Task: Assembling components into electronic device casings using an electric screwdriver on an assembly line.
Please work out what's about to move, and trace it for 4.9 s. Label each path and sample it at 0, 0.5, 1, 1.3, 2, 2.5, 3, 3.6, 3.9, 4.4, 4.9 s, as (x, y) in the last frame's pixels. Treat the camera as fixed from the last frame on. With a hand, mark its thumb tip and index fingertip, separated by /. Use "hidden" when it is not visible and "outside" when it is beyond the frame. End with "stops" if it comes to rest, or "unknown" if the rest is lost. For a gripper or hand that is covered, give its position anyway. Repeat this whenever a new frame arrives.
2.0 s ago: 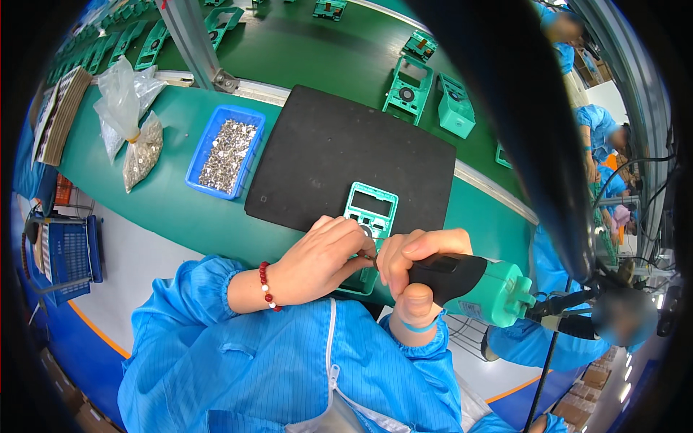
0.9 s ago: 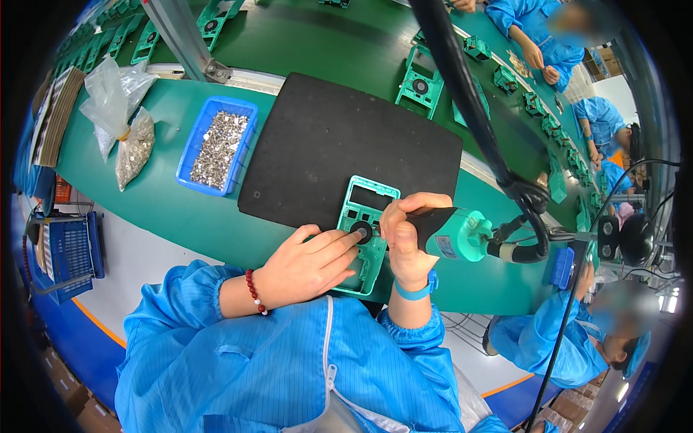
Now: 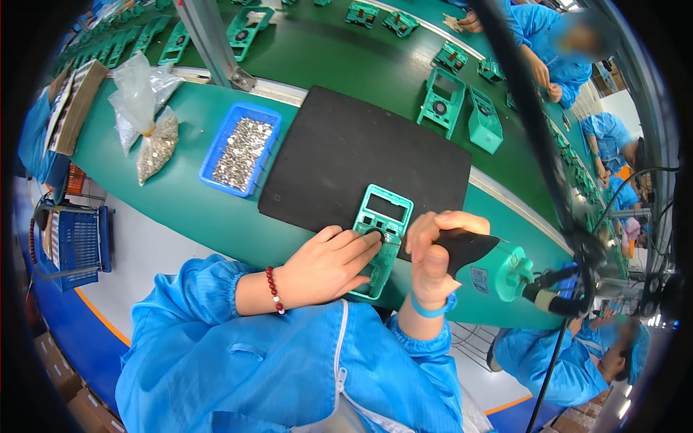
green and black electric screwdriver: (482, 263) (476, 271) (483, 257) (482, 273) (471, 289) (481, 296) (490, 302) (490, 303) (486, 304) (443, 297) (422, 285)
small silver screw: hidden hidden hidden hidden hidden hidden hidden (335, 276) (325, 281) (335, 268) (349, 252)
left hand: (361, 275)/(376, 244) (249, 163)/(248, 156) (307, 204)/(305, 199) (365, 258)/(365, 248) (370, 271)/(372, 255) (373, 274)/(373, 260) (367, 272)/(368, 256) (338, 292)/(331, 270) (329, 293)/(320, 273) (329, 288)/(335, 265) (333, 259)/(345, 242)
right hand: (428, 256)/(442, 213) (422, 281)/(453, 216) (421, 256)/(451, 217) (431, 264)/(438, 237) (414, 285)/(425, 251) (425, 301)/(432, 259) (442, 311)/(445, 265) (448, 306)/(451, 266) (441, 311)/(444, 267) (365, 279)/(391, 245) (353, 267)/(368, 251)

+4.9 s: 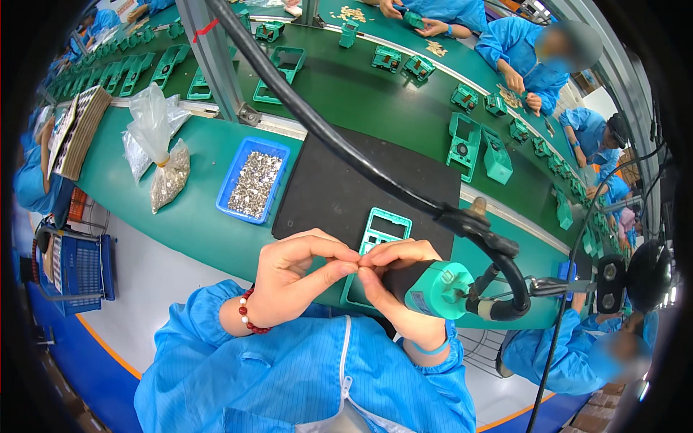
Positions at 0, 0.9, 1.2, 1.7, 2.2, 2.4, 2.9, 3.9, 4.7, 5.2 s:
green and black electric screwdriver: (424, 286) (428, 276) (424, 275) (429, 277) (430, 273) (433, 273) (434, 272) (426, 270) (437, 279) (463, 272)
small silver screw: (358, 263) hidden hidden hidden hidden (359, 264) (356, 265) hidden hidden (211, 164)
left hand: (345, 270)/(355, 254) (346, 278)/(363, 258) (354, 279)/(367, 265) (348, 280)/(358, 264) (342, 270)/(365, 258) (346, 269)/(365, 254) (345, 268)/(353, 258) (344, 271)/(359, 262) (352, 273)/(362, 259) (208, 170)/(205, 165)
right hand: (363, 277)/(376, 260) (364, 276)/(388, 249) (368, 279)/(391, 251) (366, 277)/(380, 254) (362, 274)/(385, 249) (361, 271)/(385, 250) (361, 269)/(386, 252) (364, 274)/(380, 250) (370, 269)/(392, 254) (400, 255)/(429, 235)

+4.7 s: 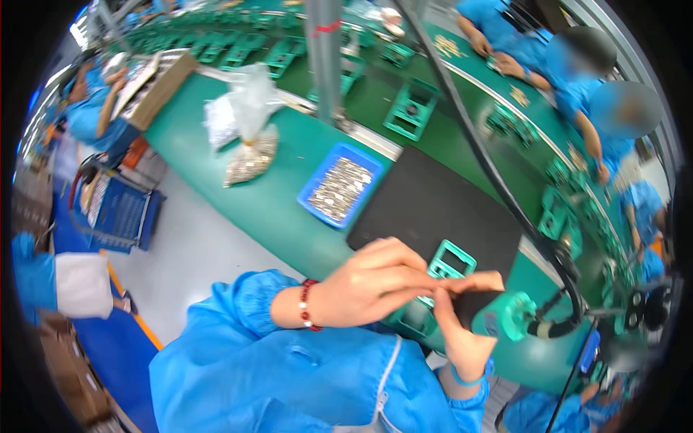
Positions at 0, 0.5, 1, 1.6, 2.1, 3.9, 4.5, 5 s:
green and black electric screwdriver: (493, 314) (515, 312) (527, 313) (544, 318) (527, 324) hidden (501, 305) (493, 291)
left hand: (419, 293)/(434, 282) (288, 162)/(287, 156) (334, 193)/(333, 183) (333, 184)/(329, 184) (426, 301)/(430, 292) (421, 325)/(431, 286) stops
right hand: (436, 293)/(460, 284) (467, 286)/(494, 273) (495, 314)/(524, 273) (515, 311)/(538, 283) (500, 322)/(502, 293) unknown

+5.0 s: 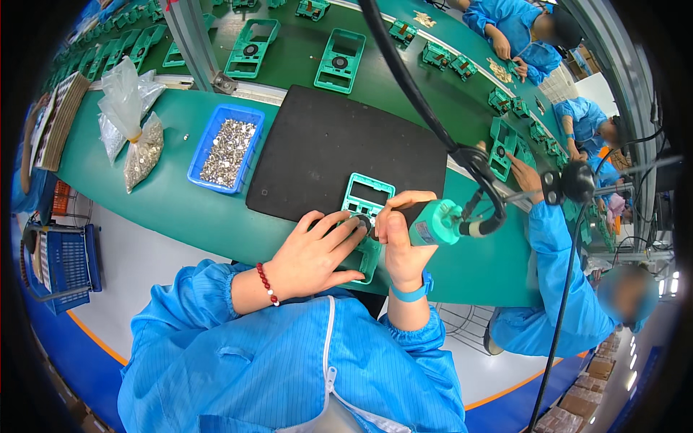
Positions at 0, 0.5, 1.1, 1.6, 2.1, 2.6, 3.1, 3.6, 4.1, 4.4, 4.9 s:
green and black electric screwdriver: (428, 223) (469, 243) (471, 240) (470, 257) (460, 272) (461, 278) (416, 216) (401, 212) (403, 206) (427, 207) (506, 187)
left hand: (360, 277)/(362, 233) (278, 172)/(283, 157) (229, 151)/(226, 150) (344, 252)/(345, 243) (350, 259)/(347, 248) (353, 265)/(353, 248) (354, 289)/(354, 252) (352, 286)/(345, 257) (354, 286)/(343, 260) (352, 286)/(348, 256) (337, 276)/(340, 268)
right hand: (377, 217)/(391, 204) (463, 275)/(450, 201) (458, 271)/(449, 204) (477, 305)/(424, 216) (465, 334)/(412, 236) (459, 346)/(408, 243) (378, 226)/(383, 191) (359, 223)/(366, 192) (350, 218)/(365, 193) (364, 206)/(384, 182) (456, 183)/(481, 166)

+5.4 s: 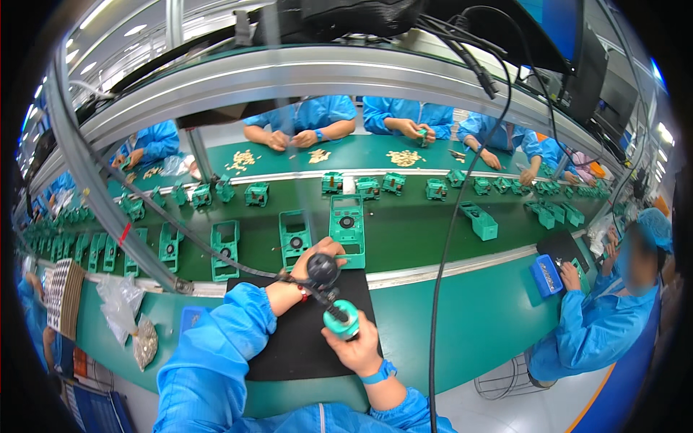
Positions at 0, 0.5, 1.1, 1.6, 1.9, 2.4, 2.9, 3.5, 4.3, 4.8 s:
green and black electric screwdriver: (342, 320) (328, 337) (325, 337) (343, 324) (352, 310) (353, 313) (354, 319) (371, 339) (302, 349) (325, 361)
green plastic casing with speaker: (346, 229) (362, 226) stops
green plastic casing with speaker: (224, 250) (224, 250) (237, 258) (263, 223) (288, 347) (289, 354) (288, 351) (288, 351) (285, 350) (301, 365)
left hand: (341, 262)/(338, 256) (342, 242)/(340, 228) (250, 228)/(239, 222) (254, 248)/(250, 244) (260, 366)/(269, 359) (271, 386)/(277, 366) (212, 344)/(204, 337) (209, 344)/(209, 344) (290, 384)/(285, 377) (314, 411)/(316, 403)
right hand: (321, 331)/(335, 309) (313, 345)/(324, 318) (311, 348)/(322, 323) (322, 331)/(336, 317) (328, 318)/(342, 307) (325, 322)/(333, 318) (317, 331)/(323, 314) (317, 348)/(333, 322) (280, 371)/(297, 316) (296, 370)/(314, 333)

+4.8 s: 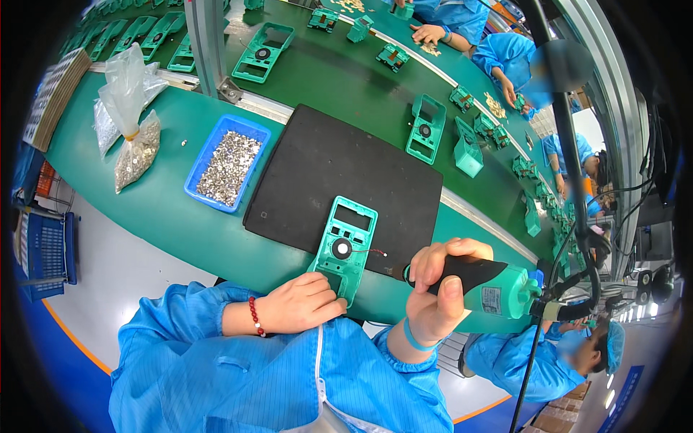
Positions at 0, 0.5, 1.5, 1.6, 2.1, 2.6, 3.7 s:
green and black electric screwdriver: (487, 285) (475, 302) (462, 295) (462, 294) (440, 255) (427, 240) (427, 240)
left hand: (332, 311)/(341, 304) (354, 275)/(350, 266) (354, 288)/(352, 275) (354, 289)/(352, 276) (348, 296)/(343, 259) (344, 297)/(342, 264) (288, 214)/(297, 201)
right hand: (449, 285)/(462, 241) (442, 299)/(437, 267) (433, 310)/(423, 266) (431, 311)/(422, 266) (400, 247)/(403, 229) (385, 228)/(392, 218) (385, 247)/(409, 204)

